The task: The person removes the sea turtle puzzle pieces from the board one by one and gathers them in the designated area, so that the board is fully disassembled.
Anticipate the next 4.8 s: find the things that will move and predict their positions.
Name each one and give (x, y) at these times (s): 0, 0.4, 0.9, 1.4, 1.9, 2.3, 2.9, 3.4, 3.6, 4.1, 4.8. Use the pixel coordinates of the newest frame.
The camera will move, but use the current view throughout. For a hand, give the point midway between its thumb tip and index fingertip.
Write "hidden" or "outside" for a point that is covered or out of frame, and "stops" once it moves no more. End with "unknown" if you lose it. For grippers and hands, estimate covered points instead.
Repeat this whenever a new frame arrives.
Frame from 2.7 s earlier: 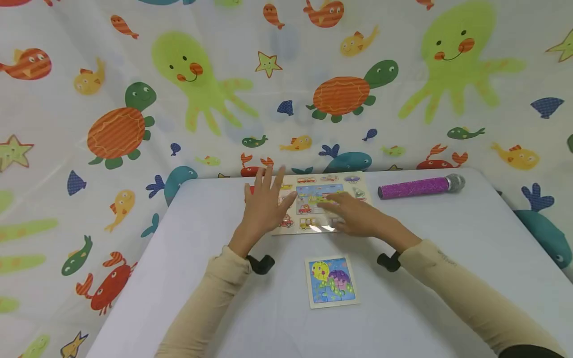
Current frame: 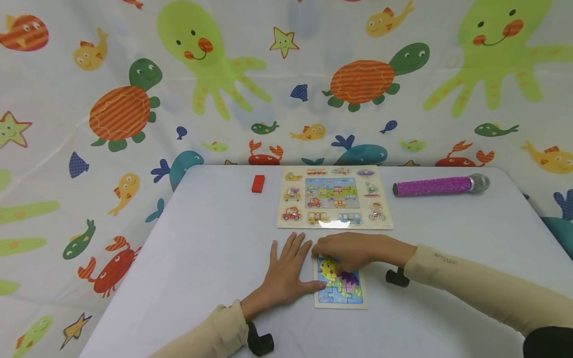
blue corner jigsaw piece with yellow turtle head part: (326, 267) (327, 264) (356, 247) (372, 245) stops
right hand: (319, 269) (315, 265) (347, 242) (361, 248) (368, 248) (359, 250) (331, 270) (327, 269) (329, 268) (327, 270) (325, 264)

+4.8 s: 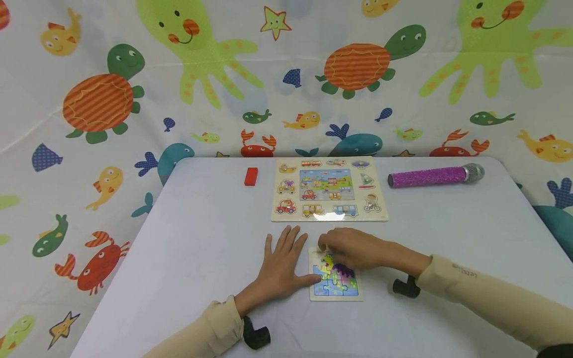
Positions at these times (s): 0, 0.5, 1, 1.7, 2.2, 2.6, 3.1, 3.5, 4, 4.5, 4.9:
blue and yellow edge jigsaw piece with turtle eye: (331, 257) (355, 237) (390, 240) stops
blue corner jigsaw piece with purple tip: (346, 259) (346, 259) (346, 259) (346, 259) (346, 259) (346, 259) (347, 253) (358, 248) (414, 240) (413, 236) (413, 235)
right hand: (320, 258) (348, 232) (382, 235) (378, 240) (337, 264) (337, 262) (337, 258) (350, 246) (405, 231) (405, 239) (405, 240)

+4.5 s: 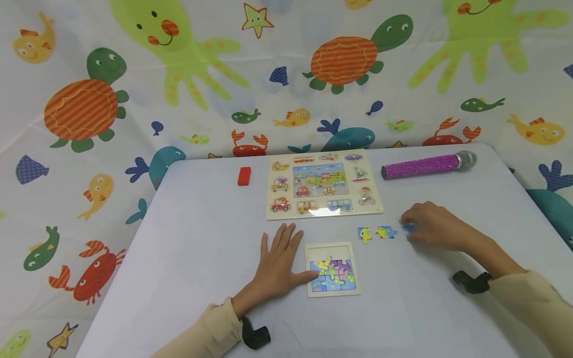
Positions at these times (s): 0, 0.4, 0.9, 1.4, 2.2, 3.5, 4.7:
blue edge jigsaw piece with yellow turtle chin: (319, 266) (319, 266) (319, 266) (319, 266) (318, 268) (366, 254) hidden
right hand: (400, 232) (400, 233) (371, 237) (315, 272) (315, 272) (364, 252) (325, 268)

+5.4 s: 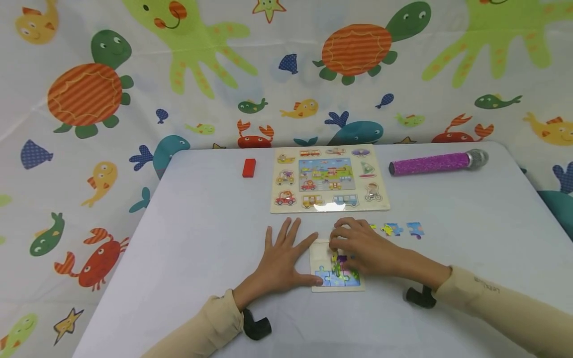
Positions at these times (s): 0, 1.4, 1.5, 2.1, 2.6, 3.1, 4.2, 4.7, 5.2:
purple, yellow and green jigsaw piece: (337, 263) (393, 246) stops
purple turtle shell edge jigsaw piece: (348, 262) (348, 262) (348, 262) (348, 262) (348, 262) (348, 262) (349, 263) (350, 264) (353, 250)
right hand: (330, 262) (387, 240) (389, 240) (390, 245) (388, 249) (348, 269) (350, 266) (345, 271) (348, 256)

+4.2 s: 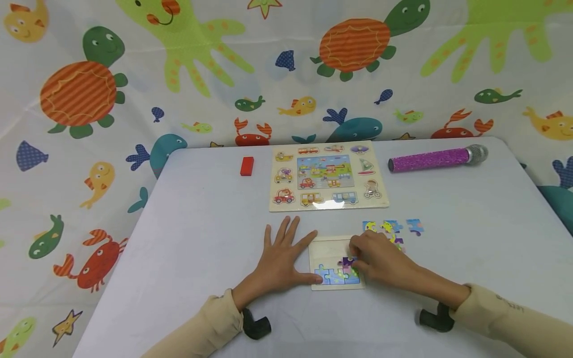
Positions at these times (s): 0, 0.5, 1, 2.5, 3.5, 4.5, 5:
purple turtle shell edge jigsaw piece: (348, 263) (349, 263) (353, 249) (422, 246) stops
plain blue corner jigsaw piece: (323, 276) (323, 276) (323, 276) (323, 276) (323, 276) (328, 273) (378, 269)
right hand: (350, 265) (344, 270) (347, 255) (408, 249) (320, 277) (326, 269) (375, 263)

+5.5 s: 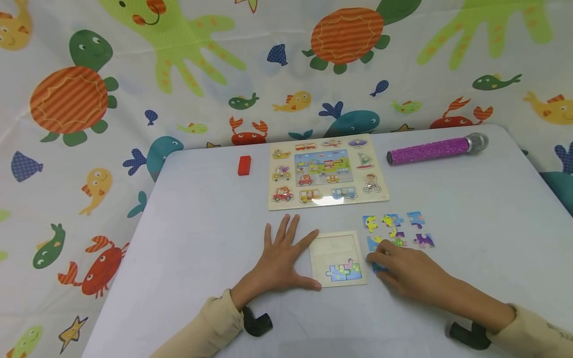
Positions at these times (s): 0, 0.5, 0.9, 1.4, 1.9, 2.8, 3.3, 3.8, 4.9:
blue edge jigsaw piece with green turtle foot: (338, 273) (338, 273) (338, 273) (336, 273) (358, 257) (404, 264) stops
blue corner jigsaw piece with pink and green patches: (353, 270) (353, 270) (353, 270) (353, 270) (353, 270) (353, 270) (353, 270) (352, 271) (427, 261)
right hand: (368, 272) (358, 267) (337, 274) (338, 274) (363, 259) (400, 269) (369, 265) (348, 273) (421, 259)

